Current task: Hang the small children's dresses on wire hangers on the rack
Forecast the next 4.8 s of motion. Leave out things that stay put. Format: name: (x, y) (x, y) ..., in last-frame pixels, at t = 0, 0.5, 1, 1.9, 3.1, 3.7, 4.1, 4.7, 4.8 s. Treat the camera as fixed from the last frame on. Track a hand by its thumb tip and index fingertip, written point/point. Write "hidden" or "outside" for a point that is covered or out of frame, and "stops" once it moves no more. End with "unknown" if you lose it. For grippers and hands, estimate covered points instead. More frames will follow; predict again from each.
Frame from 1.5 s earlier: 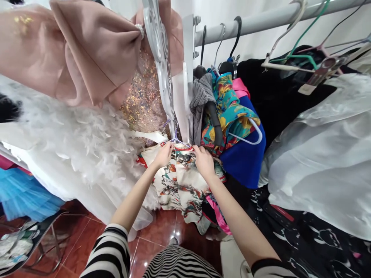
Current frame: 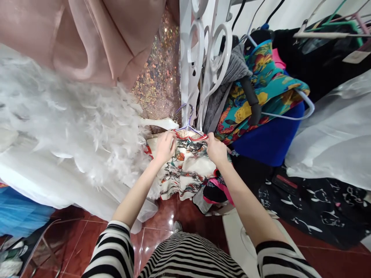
cream floral dress with red trim on a wire hanger: (184, 161) (184, 159) (181, 160) (188, 161) (195, 170) (168, 223) (169, 197) (198, 172) (195, 167)
left hand: (173, 139)/(175, 139) (163, 138)/(164, 135) (162, 137)/(163, 135) (166, 139)/(166, 138) (200, 146)/(195, 141) (176, 180)/(179, 181) (163, 171)/(163, 171) (171, 137)/(167, 143) (167, 132)/(165, 137)
right hand: (206, 141)/(205, 140) (207, 140)/(206, 139) (206, 140)/(206, 139) (210, 138)/(204, 137) (204, 154)/(208, 160) (174, 156)/(166, 150) (179, 165)/(184, 172) (203, 134)/(206, 139) (203, 127)/(203, 132)

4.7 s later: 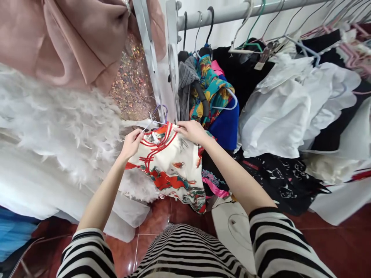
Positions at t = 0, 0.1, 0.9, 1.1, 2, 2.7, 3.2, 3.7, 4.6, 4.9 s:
cream floral dress with red trim on a wire hanger: (171, 161) (169, 157) (165, 157) (164, 158) (165, 161) (167, 160) (166, 159) (168, 159) stops
left hand: (145, 132)/(143, 138) (143, 128)/(143, 133) (138, 140)/(138, 144) (137, 141)/(136, 147) (129, 146)/(134, 147) (136, 144)/(138, 139) (134, 143)/(138, 138) (138, 148)/(138, 142) stops
right hand: (173, 129)/(176, 133) (173, 123)/(174, 128) (180, 134)/(181, 139) (182, 136)/(184, 141) (196, 141)/(197, 146) (196, 135)/(196, 144) unknown

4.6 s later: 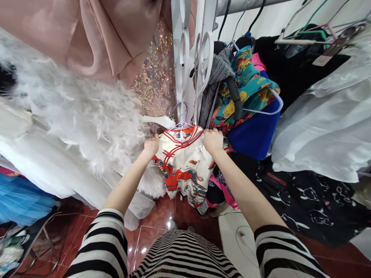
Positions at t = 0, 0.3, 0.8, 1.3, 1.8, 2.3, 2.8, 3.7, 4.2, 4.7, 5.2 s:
left hand: (154, 142)/(155, 138) (154, 142)/(154, 138) (153, 143)/(154, 139) (153, 143)/(154, 139) (152, 142)/(153, 136) (145, 141)/(151, 136) (149, 141)/(152, 138) (151, 142)/(152, 142) stops

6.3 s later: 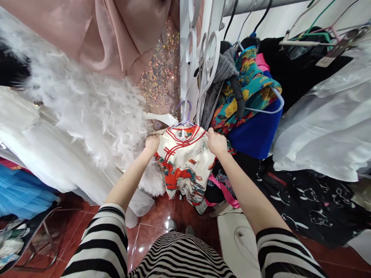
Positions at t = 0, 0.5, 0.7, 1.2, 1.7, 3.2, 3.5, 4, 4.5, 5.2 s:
cream floral dress with red trim on a wire hanger: (184, 159) (184, 159) (184, 159) (184, 158) (182, 157) (177, 158) (176, 159) (178, 158) stops
right hand: (207, 134)/(206, 136) (209, 137)/(207, 135) (208, 137)/(207, 136) (210, 139)/(206, 136) (208, 138)/(205, 136) (216, 144)/(211, 142) (219, 146)/(216, 145) (221, 144)/(220, 146) (217, 146)/(219, 148) (215, 143)/(222, 152)

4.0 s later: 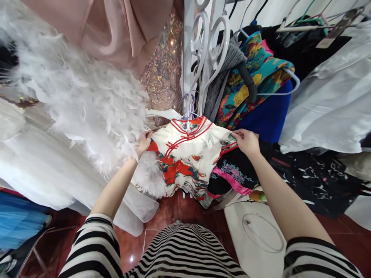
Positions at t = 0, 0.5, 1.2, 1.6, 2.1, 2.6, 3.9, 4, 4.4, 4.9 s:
left hand: (151, 133)/(152, 135) (152, 135)/(154, 135) (167, 126)/(169, 123) (172, 119)/(174, 121) (163, 131)/(165, 129) (166, 148)/(172, 135) (173, 170)/(178, 158) (172, 174)/(178, 161) (174, 185)/(180, 171) (175, 190)/(178, 175)
right hand: (228, 133)/(227, 136) (223, 137)/(226, 139) (223, 134)/(230, 141) (225, 134)/(231, 140) (227, 137)/(228, 139) (209, 143)/(205, 130) (214, 165)/(217, 149) (215, 168)/(219, 151) (219, 173)/(221, 154) (225, 178)/(230, 156)

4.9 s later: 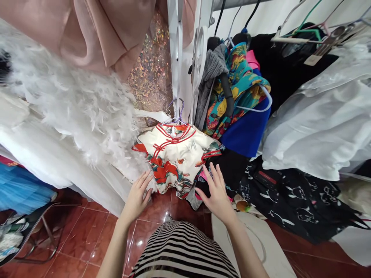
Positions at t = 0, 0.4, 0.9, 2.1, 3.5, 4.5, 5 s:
left hand: (149, 189)/(155, 175) (156, 191)/(161, 177) (152, 194)/(153, 176) (147, 191)/(146, 198) (156, 187)/(158, 186) (157, 187)/(162, 188) (159, 192)/(164, 196)
right hand: (197, 185)/(202, 166) (198, 185)/(198, 171) (196, 185)/(193, 179) (185, 183)/(185, 191) (178, 183)/(170, 181) (177, 192)/(174, 194) (177, 189)/(175, 196)

